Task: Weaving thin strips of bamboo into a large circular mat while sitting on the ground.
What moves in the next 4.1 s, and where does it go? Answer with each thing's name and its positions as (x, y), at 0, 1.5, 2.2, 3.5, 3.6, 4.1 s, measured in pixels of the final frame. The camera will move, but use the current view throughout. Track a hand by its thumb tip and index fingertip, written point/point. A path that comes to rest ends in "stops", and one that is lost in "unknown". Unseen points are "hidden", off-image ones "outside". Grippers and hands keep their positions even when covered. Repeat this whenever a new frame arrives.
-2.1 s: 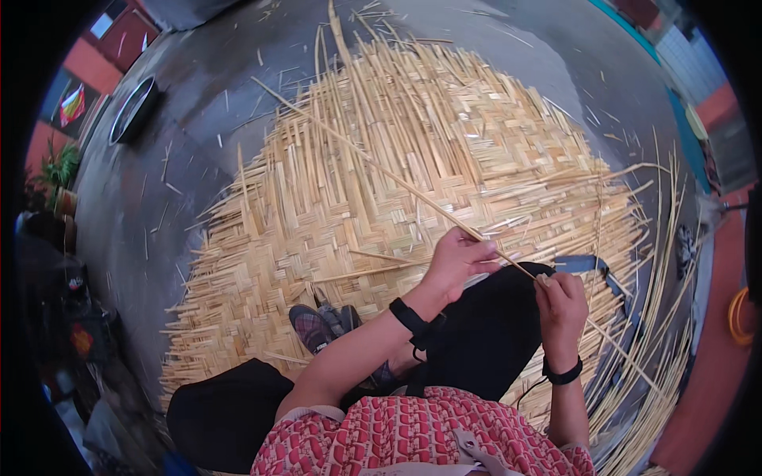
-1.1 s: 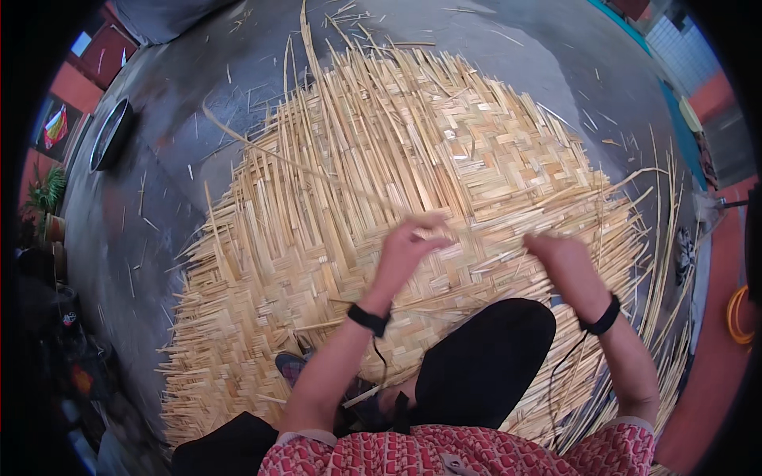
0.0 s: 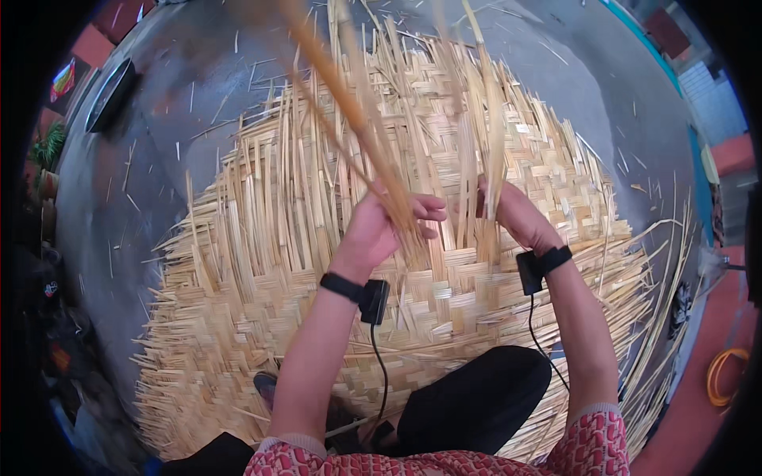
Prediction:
long thin bamboo strip: (407, 226) (419, 227) (366, 258) (352, 275) (352, 275) (353, 261)
left hand: (395, 183)/(426, 216) (370, 239)/(371, 225) (213, 263)/(211, 251) (343, 212)/(330, 219) (347, 208)/(339, 216) (344, 211)/(361, 212)
right hand: (478, 181)/(464, 186) (488, 228)/(482, 218) (483, 224)/(482, 224) (398, 252)/(415, 251) (400, 250)/(416, 251) (389, 246)/(386, 236)

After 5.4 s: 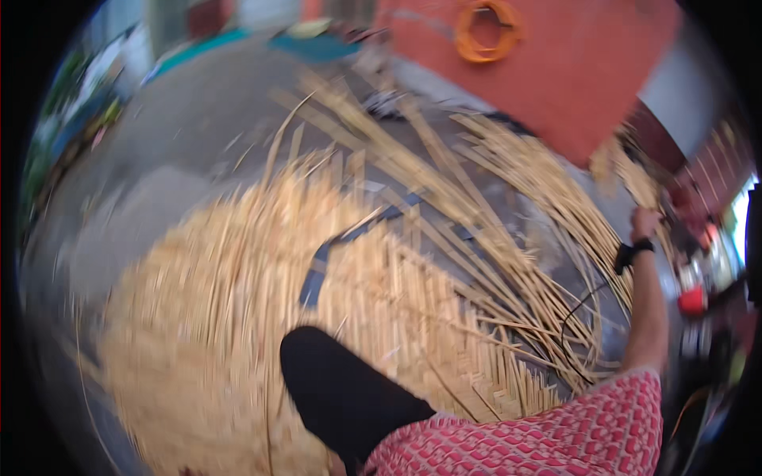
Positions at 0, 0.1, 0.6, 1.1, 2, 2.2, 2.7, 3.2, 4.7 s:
long thin bamboo strip: hidden hidden (206, 472) outside outside outside outside outside outside
left hand: (186, 465)/(179, 462) outside/(191, 474) outside/(189, 470) (200, 450)/(195, 452) outside outside outside outside outside
right hand: (635, 205)/(639, 198) (603, 167)/(599, 156) (239, 459)/(230, 460) (206, 451)/(202, 447) (200, 460)/(192, 460) (209, 474)/(205, 473) outside outside outside

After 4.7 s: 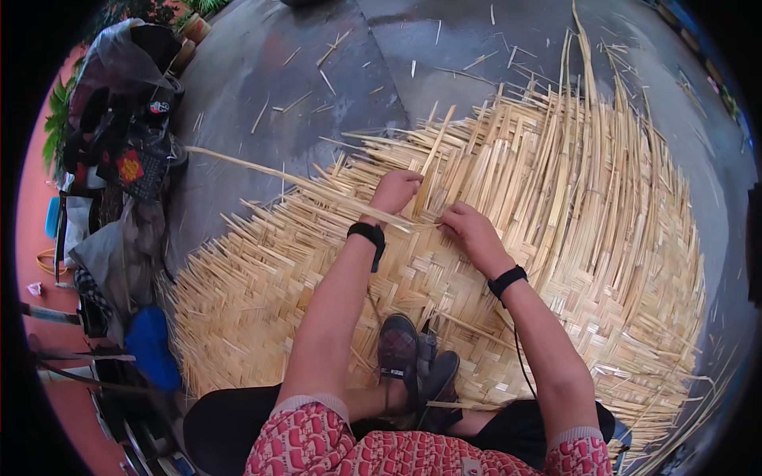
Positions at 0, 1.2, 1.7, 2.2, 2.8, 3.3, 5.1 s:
long thin bamboo strip: (381, 215) (421, 197) (409, 218) hidden hidden hidden hidden
long flat bamboo strip: hidden hidden hidden hidden outside outside (663, 377)
left hand: (415, 185)/(422, 185) (427, 198)/(431, 182) (403, 213)/(405, 205) (531, 275)/(535, 239) (488, 243)/(499, 218) (574, 321)/(593, 297) (612, 297)/(616, 282)
right hand: (444, 228)/(443, 222) (436, 220)/(439, 201) (448, 239)/(444, 220) (586, 466)/(598, 454) outside outside unknown

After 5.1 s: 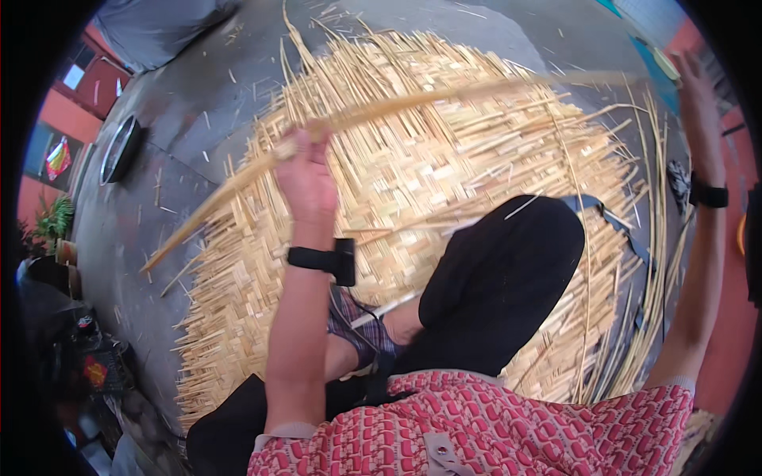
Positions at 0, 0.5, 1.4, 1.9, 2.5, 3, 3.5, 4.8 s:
long flat bamboo strip: (399, 105) (419, 148) (362, 226) (432, 140) (438, 100) (365, 117) (363, 113) (330, 164)
left hand: (302, 130)/(301, 124) (385, 128)/(387, 127) (406, 127)/(397, 122) (395, 80)/(405, 86) (410, 76)/(421, 86) (352, 111)/(351, 114) (349, 111)/(340, 105) (328, 149)/(335, 151)
right hand: (668, 77)/(657, 48) (514, 191)/(497, 175) (515, 207)/(501, 183) (507, 160)/(492, 142) (445, 116)/(441, 120) (442, 113)/(438, 113) (449, 106)/(455, 104) (374, 151)/(374, 147)

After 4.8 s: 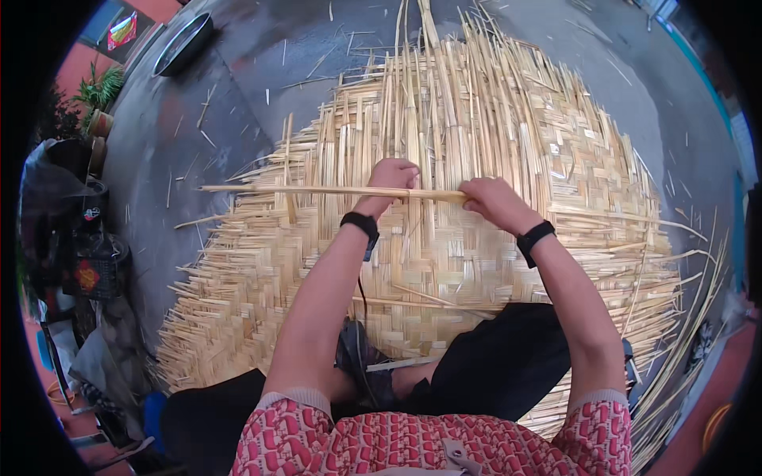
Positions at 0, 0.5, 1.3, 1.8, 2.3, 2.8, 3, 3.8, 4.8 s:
long flat bamboo strip: (411, 193) (456, 209) (400, 186) (389, 175) (368, 190) (350, 179) (354, 211) (403, 174) (336, 172)
left hand: (416, 171)/(422, 175) (400, 122)/(445, 131) (412, 179)/(408, 171) (401, 192)/(401, 193) (413, 193)/(413, 187) (383, 180)/(385, 179) (382, 183)/(388, 179) (407, 181)/(405, 168) (373, 170)/(367, 172)
right hand: (468, 204)/(469, 198) (491, 177)/(503, 188) (479, 189)/(472, 183) (491, 191)/(477, 177) (439, 153)/(448, 146) (409, 197)/(406, 176) (409, 205)/(408, 195) (418, 189)/(424, 189) (502, 241)/(503, 221)

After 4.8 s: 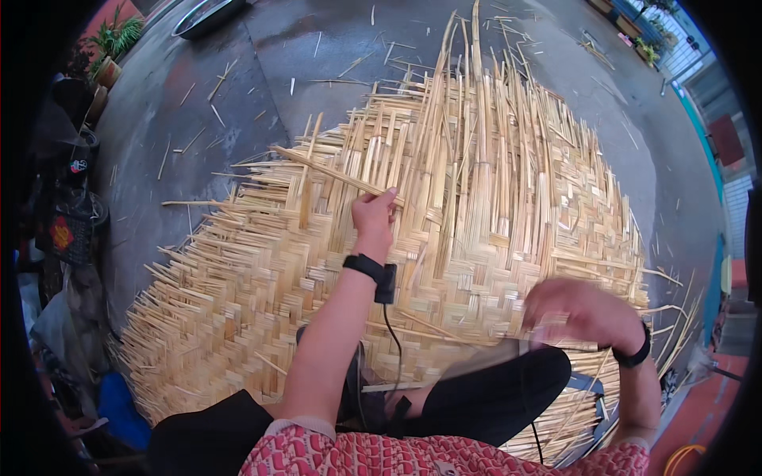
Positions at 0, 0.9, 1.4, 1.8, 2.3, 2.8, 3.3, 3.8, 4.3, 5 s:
long flat bamboo strip: (357, 183) (327, 219) (324, 217) (343, 221) (362, 196) (317, 191) (320, 218) (325, 226) stops
left hand: (395, 189)/(388, 191) (332, 191)/(337, 178) (314, 181)/(326, 171) (363, 166)/(379, 181) (374, 210)/(373, 191) (315, 174)/(319, 175) (332, 185)/(331, 181) (334, 211)/(341, 185) (332, 209)/(336, 191) (325, 202)/(330, 178)
right hand: (537, 289)/(536, 269) (372, 169)/(377, 163) (363, 189)/(367, 187) (391, 222)/(391, 204) (388, 215)/(394, 212) (340, 209)/(343, 201) (347, 222)/(347, 214) (343, 199)/(350, 199) (353, 202)/(357, 203) (352, 207)/(358, 208)

